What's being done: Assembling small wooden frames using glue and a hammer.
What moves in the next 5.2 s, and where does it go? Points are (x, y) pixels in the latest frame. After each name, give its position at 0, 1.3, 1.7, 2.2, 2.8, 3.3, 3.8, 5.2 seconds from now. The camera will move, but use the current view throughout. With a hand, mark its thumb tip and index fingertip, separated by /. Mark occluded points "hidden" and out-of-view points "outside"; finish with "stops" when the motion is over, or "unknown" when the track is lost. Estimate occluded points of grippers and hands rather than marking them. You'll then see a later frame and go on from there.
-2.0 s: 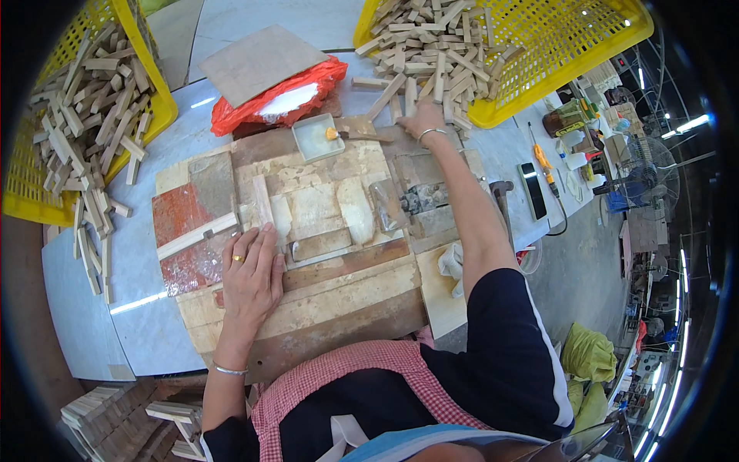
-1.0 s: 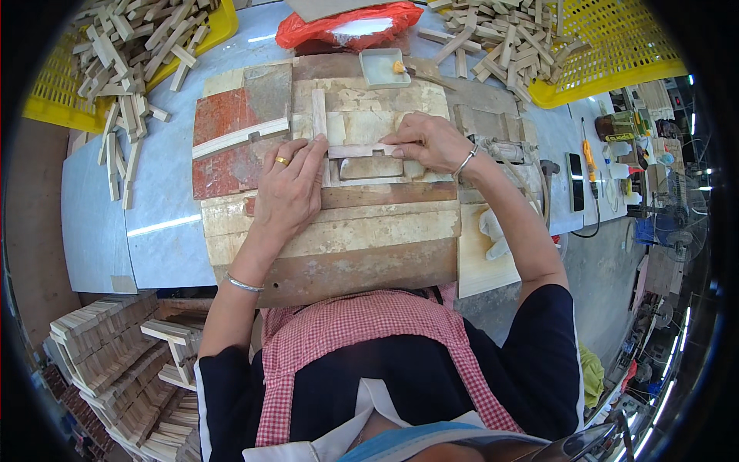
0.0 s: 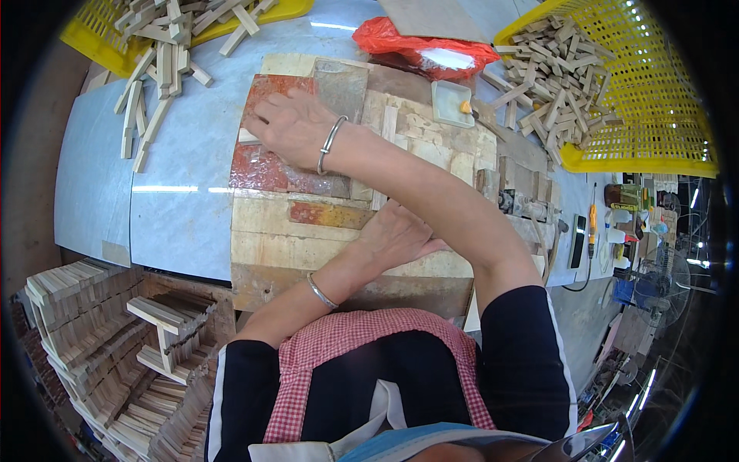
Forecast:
short notched wooden crossbar: hidden (417, 184) (410, 179) (415, 176) (415, 176) (415, 176) (315, 127) (421, 165)
notched wooden side rail: (277, 136) (465, 182) (460, 170) (460, 170) (460, 170) (461, 173) (370, 162) (469, 171)
notched wooden side rail: (388, 129) (388, 129) (388, 129) (388, 129) (388, 129) (382, 147) (272, 72) (388, 137)
white cloth rag: (505, 276) (505, 276) (505, 276) (497, 231) (367, 165) (520, 261) (512, 256) (517, 212)
left hand: (443, 245)/(443, 197) (439, 247)/(465, 211) (430, 241)/(454, 204) (420, 234)/(426, 188) (421, 244)/(419, 210) (420, 190)/(420, 172) (296, 120)/(308, 110) (417, 173)/(437, 160)
right hand: (262, 143)/(247, 121) (457, 141)/(464, 133) (496, 187)/(505, 173) (487, 230)/(495, 209) (365, 166)/(365, 157) (512, 257)/(512, 242) (500, 254)/(509, 240) (504, 206)/(510, 196)

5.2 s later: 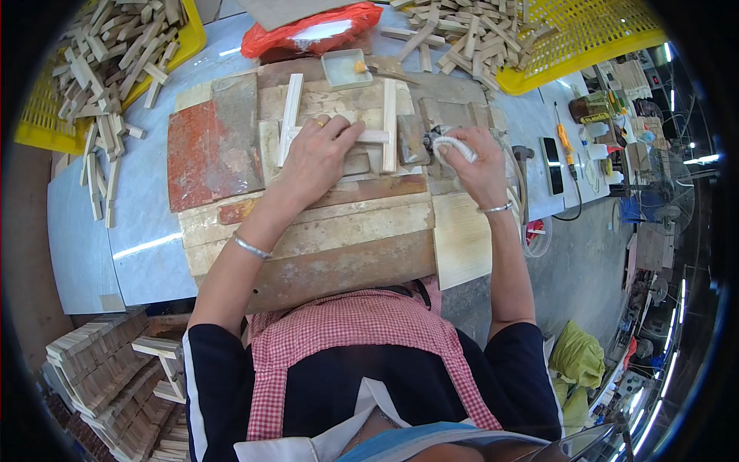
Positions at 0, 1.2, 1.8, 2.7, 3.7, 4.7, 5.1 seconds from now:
short notched wooden crossbar: (341, 135) hidden (338, 148) (336, 149) hidden (332, 140) (153, 358)
notched wooden side rail: (389, 125) (381, 125) (381, 125) (381, 125) (381, 125) (365, 100) (136, 330)
notched wooden side rail: (290, 119) (287, 141) (287, 141) (287, 141) (287, 141) (250, 147) (153, 384)
white cloth rag: (451, 149) (293, 135) (480, 215) stops
claw hammer: (523, 171) (523, 171) (523, 171) (478, 138) (316, 150) hidden hidden
left hand: (339, 145)/(355, 126) (368, 211)/(351, 176) (366, 201)/(349, 151) (369, 198)/(351, 145) (370, 205)/(353, 168) (328, 158)/(317, 151) (159, 341)/(153, 348)
right hand: (443, 149)/(448, 137) (299, 144)/(292, 138) (494, 201)/(498, 191) (487, 175)/(493, 150) (354, 178)/(346, 150) (529, 174)/(534, 165) (525, 163)/(525, 154)

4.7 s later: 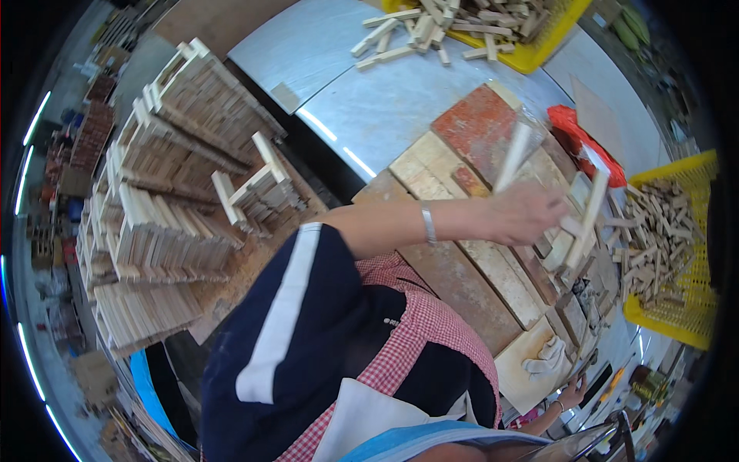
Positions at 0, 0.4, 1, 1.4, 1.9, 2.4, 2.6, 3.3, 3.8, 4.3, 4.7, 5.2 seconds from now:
short notched wooden crossbar: (554, 217) (259, 157) (249, 172) hidden hidden hidden hidden hidden hidden hidden hidden hidden
notched wooden side rail: (587, 219) (283, 130) (273, 151) (276, 163) hidden hidden hidden hidden hidden hidden hidden hidden
notched wooden side rail: (512, 162) (224, 168) (222, 178) hidden hidden hidden hidden hidden hidden hidden hidden hidden
notched wooden strip: hidden hidden hidden (484, 44) (487, 47) (462, 61) (490, 89) (513, 112) (505, 132) (496, 139) (489, 146) (489, 146)
notched wooden strip: (386, 57) (386, 57) (386, 57) (386, 57) (386, 57) (357, 89) (363, 85) (365, 74) (482, 152) stops
left hand: (542, 222)/(542, 212) (282, 158)/(270, 153) (270, 167)/(260, 158) (337, 48)/(334, 51) (401, 32)/(393, 21) (387, 71)/(387, 55) (360, 55)/(357, 51) (368, 66)/(372, 64) (468, 131)/(466, 120) (465, 136)/(460, 117) (430, 89)/(427, 70) (380, 74)/(376, 78)
right hand: (576, 375)/(584, 373) (582, 365)/(587, 361) (605, 323)/(611, 314) (605, 231)/(607, 221) (490, 64)/(504, 57) (479, 86)/(483, 85) (515, 126)/(518, 118) (510, 94)/(514, 74) (533, 154)/(536, 162) (523, 159)/(522, 159) (517, 120)/(519, 121) (450, 72)/(460, 75)

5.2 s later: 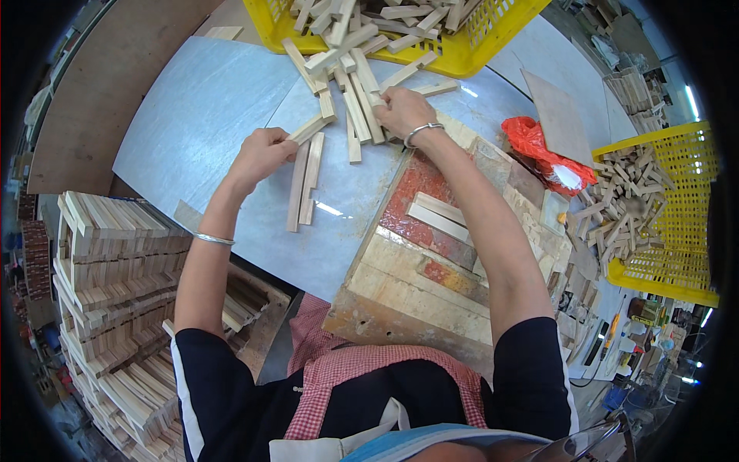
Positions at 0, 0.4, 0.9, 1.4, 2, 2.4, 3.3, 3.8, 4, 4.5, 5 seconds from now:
notched wooden strip: (303, 132) (301, 156) hidden hidden (373, 269) (437, 240) (438, 228) stops
notched wooden strip: (379, 110) (484, 113) (517, 189) (508, 197) (512, 207) (476, 186) (453, 204) stops
notched wooden strip: (312, 178) (312, 178) (312, 178) (312, 178) (312, 178) (312, 178) (313, 165) (308, 158) (293, 160) (271, 157) (321, 210)
notched wooden strip: hidden hidden hidden hidden hidden hidden (372, 109) (360, 112) (350, 113) (347, 118) (413, 79)
left hand: (289, 144)/(285, 147) (290, 174)/(293, 154) (298, 213)/(290, 176) (358, 231)/(372, 200) (368, 275)/(383, 264) (436, 254)/(456, 243) (317, 203)/(303, 187) (305, 187)/(286, 173) (292, 172)/(278, 175) (274, 166)/(279, 165) (324, 218)/(329, 216)
right hand: (374, 109)/(386, 105) (462, 124)/(458, 114) (506, 218)/(497, 205) (499, 227)/(492, 216) (518, 240)/(513, 224) (496, 208)/(495, 194) (407, 132)/(404, 128) (370, 110)/(356, 97) (372, 118)/(351, 107) (358, 117)/(346, 104) (416, 68)/(405, 77)

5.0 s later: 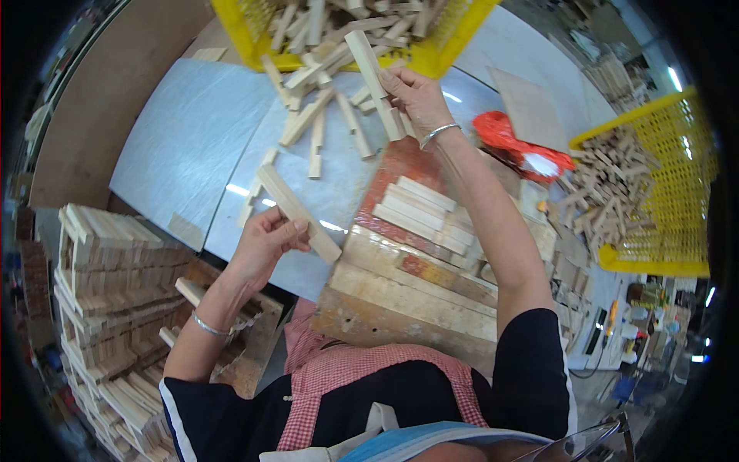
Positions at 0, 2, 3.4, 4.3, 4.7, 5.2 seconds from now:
notched wooden strip: (299, 213) (410, 226) stops
notched wooden strip: (374, 85) (444, 177) stops
notched wooden strip: (306, 117) (312, 113) (406, 229) (410, 234) stops
notched wooden strip: (353, 125) (351, 108) (450, 165) stops
notched wooden strip with knot: (377, 80) (377, 80) (377, 80) (366, 67) (349, 75) (352, 130)
notched wooden strip: (394, 97) (394, 97) (394, 97) (397, 105) (427, 95) (455, 124)
left hand: (302, 220)/(307, 219) (302, 125)/(293, 123) (385, 239)/(408, 225) (360, 83)/(357, 78) (332, 80)/(342, 85) (340, 136)/(360, 140)
right hand: (377, 75)/(369, 85) (364, 126)/(376, 114) (467, 166)/(463, 160) (419, 101)/(415, 91) (445, 115)/(456, 112) (474, 139)/(476, 139)

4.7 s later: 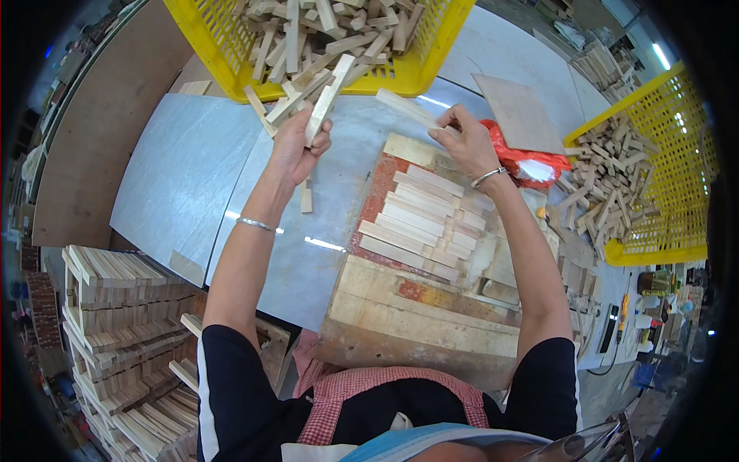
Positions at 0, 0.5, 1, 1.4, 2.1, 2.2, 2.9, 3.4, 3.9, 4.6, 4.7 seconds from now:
notched wooden strip with knot: (328, 99) (332, 162) (344, 176) (334, 165) (371, 208) (398, 238) (405, 261) (418, 259) (424, 267) (431, 258) (431, 258)
notched wooden strip: (411, 111) (445, 139) (449, 144) (443, 155) (458, 151) (450, 148) (437, 164) (449, 175) stops
left hand: (312, 106)/(323, 110) (321, 170)/(344, 169) (325, 172)/(354, 176) (330, 156)/(339, 206) (345, 201)/(368, 216) (372, 243)/(377, 235) (393, 274)/(409, 260) (404, 256)/(410, 258) (408, 261)/(411, 264) (420, 262)/(414, 268) (419, 264)/(414, 268)
right hand: (432, 129)/(444, 124) (465, 151)/(466, 150) (470, 156)/(472, 153) (469, 166)/(471, 159) (476, 165)/(474, 153) (470, 162)/(468, 149) (457, 168)/(451, 158) (477, 187)/(474, 166) (427, 256)/(440, 208) (439, 256)/(448, 222) (439, 258)/(449, 225)

